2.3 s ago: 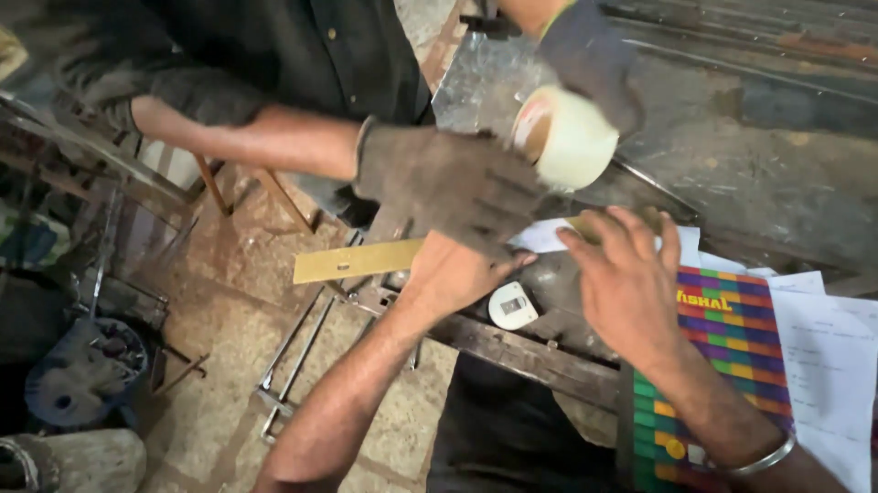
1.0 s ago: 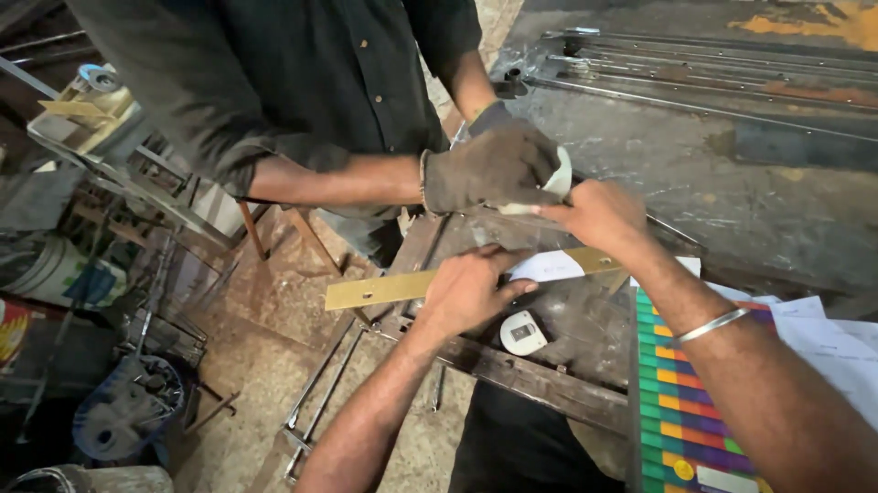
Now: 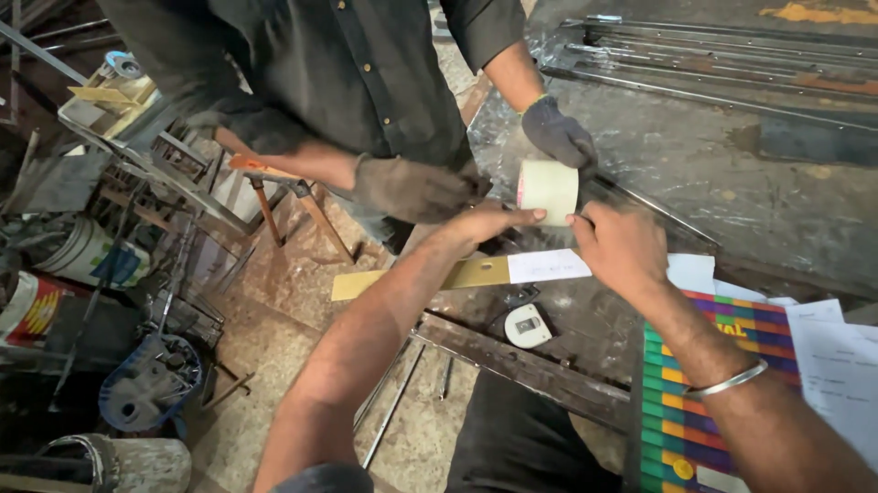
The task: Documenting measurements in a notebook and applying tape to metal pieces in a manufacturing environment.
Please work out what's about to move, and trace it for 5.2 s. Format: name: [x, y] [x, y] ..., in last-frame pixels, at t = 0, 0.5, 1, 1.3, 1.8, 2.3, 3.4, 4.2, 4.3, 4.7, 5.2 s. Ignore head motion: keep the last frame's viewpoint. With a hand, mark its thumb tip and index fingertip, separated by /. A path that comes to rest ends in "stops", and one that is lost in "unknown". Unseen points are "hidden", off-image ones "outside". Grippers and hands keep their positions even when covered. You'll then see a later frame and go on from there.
roll of clear tape: [547, 192] [551, 179] [556, 158] [533, 156] [535, 161] [536, 152] [580, 223] [589, 305] [581, 302] [561, 284] [561, 284]
long gold metal bracket: [480, 271] [480, 271] [480, 271] [480, 271] [480, 271] [480, 271] [464, 259] [484, 255] [483, 256] [484, 254] [487, 248]
white paper label: [547, 264] [547, 264] [547, 264] [547, 264] [547, 264] [547, 264] hidden [548, 248] [548, 249] [560, 245] [569, 239]
left hand: [541, 212]/[529, 220] [544, 184]/[535, 192] [540, 190]/[543, 188] [522, 185]/[527, 180] [520, 187]/[526, 181] [516, 186]/[524, 178] [548, 279]/[543, 251] [528, 307]/[557, 294] [530, 310]/[564, 292] [547, 281]/[546, 254] [571, 259]/[556, 228]
right hand: [570, 216]/[590, 224] [572, 214]/[590, 219] [587, 200]/[593, 202] [565, 259]/[565, 240] [550, 281]/[548, 248] [553, 283]/[549, 248] [593, 251]/[597, 220] [618, 237]/[615, 222] [618, 238]/[615, 222] [614, 237]/[614, 222] [617, 238]/[624, 220]

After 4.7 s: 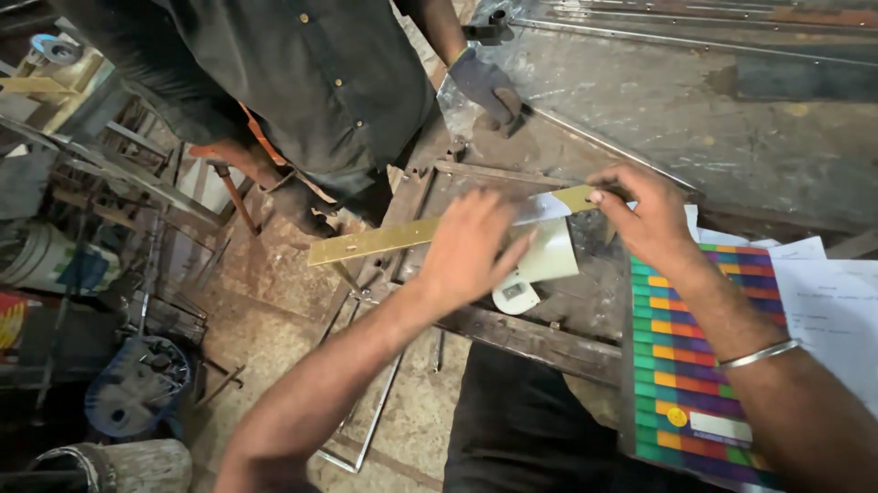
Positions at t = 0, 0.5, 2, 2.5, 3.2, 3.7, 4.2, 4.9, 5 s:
long gold metal bracket: [464, 225] [469, 218] [502, 206] [481, 223] [474, 232] [473, 217] stops
black and pink pen: hidden hidden outside outside [697, 156] [582, 267] [569, 262] [558, 279] [561, 267]
pink and black pen cap: hidden hidden outside outside [661, 164] [586, 182] [525, 197] [522, 191] [519, 193]
left hand: [530, 247]/[528, 219] [553, 222]/[536, 191] [572, 225]/[542, 192] [560, 244]/[561, 187] [532, 213]/[531, 214] [530, 232]/[516, 193] [530, 249]/[516, 198] [529, 244]/[518, 192] [529, 245]/[517, 191]
right hand: [595, 195]/[594, 179] [599, 196]/[605, 176] outside outside [724, 128]/[723, 145] [566, 260]/[571, 250] [552, 256]/[561, 250] [548, 271]/[552, 265] [568, 270]/[568, 261]

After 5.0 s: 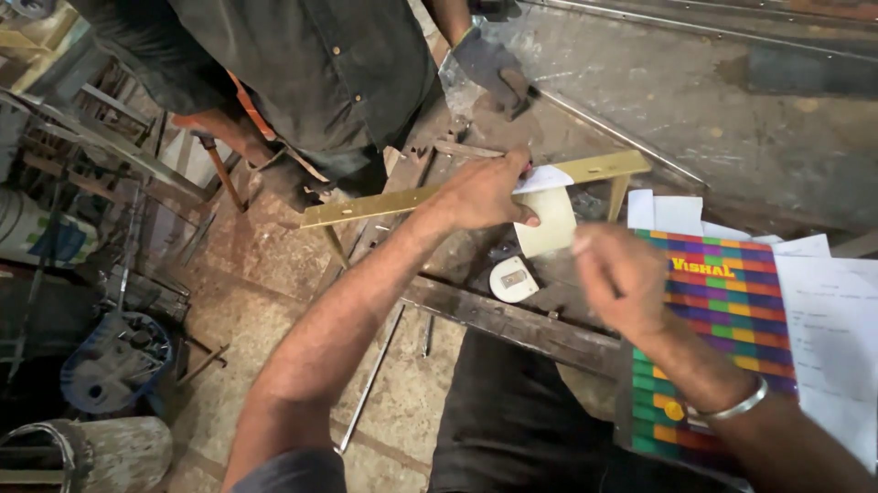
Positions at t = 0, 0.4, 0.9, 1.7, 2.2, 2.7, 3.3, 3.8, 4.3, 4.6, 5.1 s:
roll of clear tape: [545, 222] [544, 229] [540, 233] [556, 253] [600, 281] [607, 277] [601, 110] [530, 102] [496, 124] [500, 107] [500, 107]
long gold metal bracket: [477, 189] [487, 192] [487, 194] [483, 193] [478, 191] [468, 200] [471, 202] [470, 223] [469, 235] [469, 243] [462, 243]
white paper label: [545, 179] [556, 181] [561, 182] [557, 181] [555, 180] [547, 188] [550, 188] [532, 213] [538, 224] [542, 231] [540, 232]
black and pink pen: [564, 248] [578, 207] [581, 210] [589, 213] [649, 246] [680, 246] [680, 42] [589, 47] [546, 69] [583, 124] [615, 198]
pink and black pen cap: [527, 170] [533, 171] [536, 173] [532, 168] hidden hidden hidden hidden [479, 190] [482, 198] [485, 196]
left hand: [533, 224]/[524, 167] [549, 202]/[529, 170] [551, 194]/[530, 173] [549, 190]/[527, 169] [519, 182]/[518, 173] [528, 189]/[511, 179] [518, 188]/[513, 177] [530, 240]/[474, 204] [500, 204]/[477, 189] [509, 226]/[479, 194] [507, 233]/[478, 199]
right hand: [571, 250]/[572, 241] [550, 204]/[568, 195] [549, 193]/[563, 190] [563, 206]/[588, 201] [609, 233]/[620, 237] [664, 226]/[651, 247] [625, 44]/[641, 37] [539, 56]/[557, 37] [502, 76]/[520, 63] [537, 135]/[559, 119] [575, 211]/[596, 199]

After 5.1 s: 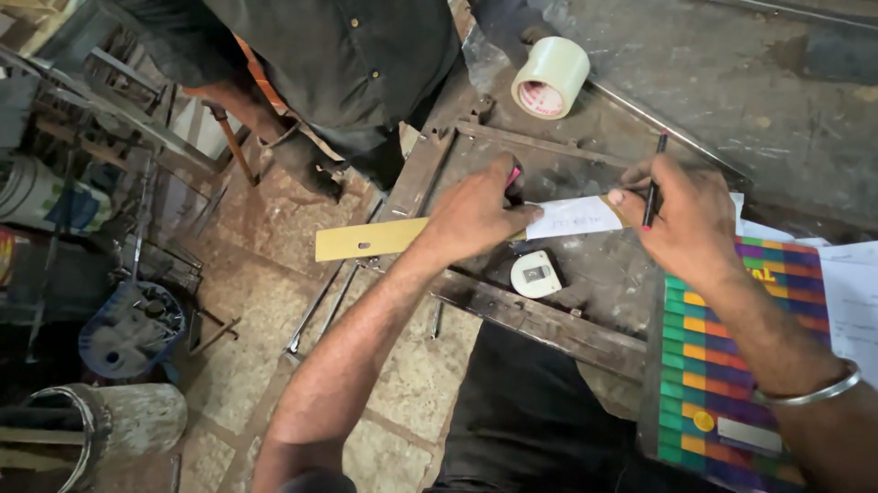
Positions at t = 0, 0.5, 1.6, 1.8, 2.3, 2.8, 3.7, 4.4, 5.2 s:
black and pink pen: [654, 182] [625, 179] [570, 175] [566, 174] [567, 184] [567, 176] [565, 165] [572, 177] [588, 159]
left hand: [537, 217]/[506, 180] [535, 211]/[504, 177] [525, 210]/[500, 177] [523, 204]/[500, 173] [525, 205]/[500, 176] [525, 208]/[503, 175] [490, 199]/[471, 209] [524, 250]/[508, 184] [520, 245]/[515, 206]
right hand: [610, 195]/[633, 183] [585, 201]/[605, 180] [544, 209]/[541, 187] [545, 208]/[542, 194] [542, 214]/[546, 194] [541, 207]/[546, 194] [542, 201]/[543, 190] [542, 217]/[550, 200] [553, 186]/[564, 177]

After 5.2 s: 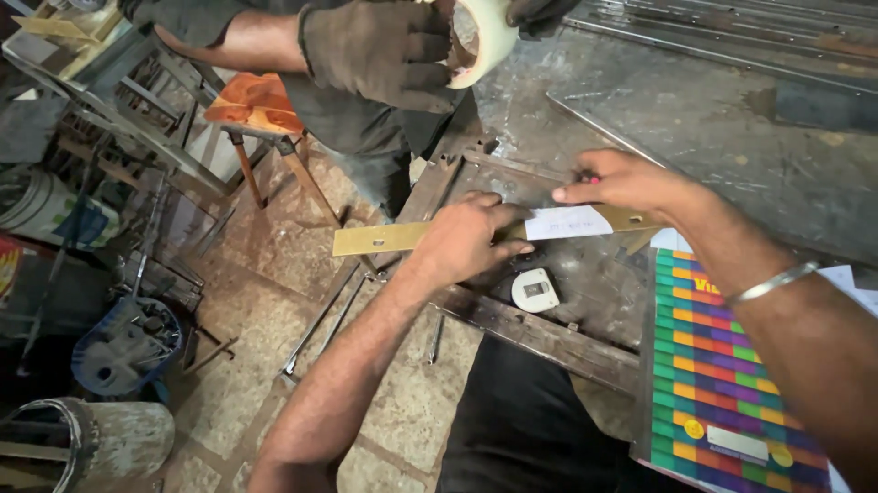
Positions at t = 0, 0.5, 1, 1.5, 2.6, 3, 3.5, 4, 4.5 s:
long gold metal bracket: [501, 227] [504, 229] [504, 223] [489, 209] [487, 211] [489, 213] [521, 212] [492, 212] [494, 208]
white paper label: [567, 222] [572, 224] [571, 216] [562, 202] stops
black and pink pen: [590, 178] [602, 186] [628, 179] [633, 176] [634, 175] [638, 174] [644, 174] stops
left hand: [527, 254]/[522, 218] [532, 255]/[525, 216] [529, 250]/[530, 209] [528, 255]/[534, 200] [450, 187]/[434, 177] [429, 180]/[413, 174] [407, 174]/[403, 163] [364, 160]/[370, 155] [377, 146]/[376, 149]
right hand: [557, 202]/[566, 194] [572, 211]/[585, 204] [590, 196]/[615, 183] [595, 189]/[621, 176] [599, 178]/[618, 173] [605, 170]/[621, 169] [610, 169]/[623, 169] [609, 168]/[621, 159] [614, 169]/[629, 162]

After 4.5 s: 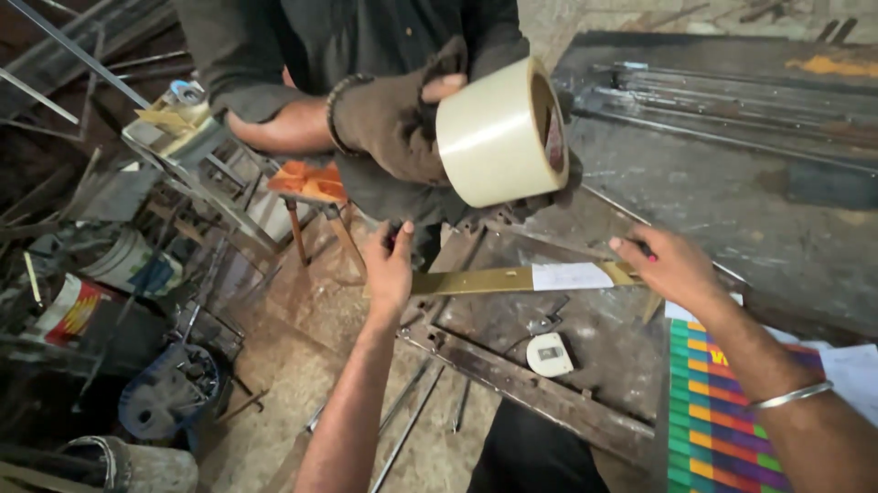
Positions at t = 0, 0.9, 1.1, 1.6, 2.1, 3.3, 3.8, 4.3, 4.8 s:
long gold metal bracket: [508, 279] [509, 277] [515, 272] [513, 275] [515, 276] [522, 277] [524, 282] [527, 278] [510, 276]
white paper label: [571, 277] [571, 277] [571, 277] [571, 277] [571, 277] [553, 272] [558, 278] [552, 277] [548, 275]
black and pink pen: [643, 249] [646, 245] [644, 242] [643, 244] [643, 246] [583, 243] [580, 252] stops
left hand: [407, 225]/[406, 227] [422, 225]/[428, 226] [419, 226]/[425, 226] [420, 245]/[423, 242] [426, 253]/[424, 248] [427, 251]/[432, 248] [419, 242]/[405, 219] [411, 230]/[414, 214] [520, 321]/[499, 317]
right hand: [613, 247]/[628, 241] [620, 244]/[633, 237] [619, 239]/[634, 238] [615, 239]/[632, 239] [614, 240]/[632, 241] [560, 281]/[566, 250] [555, 290]/[565, 256] [553, 291]/[564, 254] [545, 288]/[560, 251]

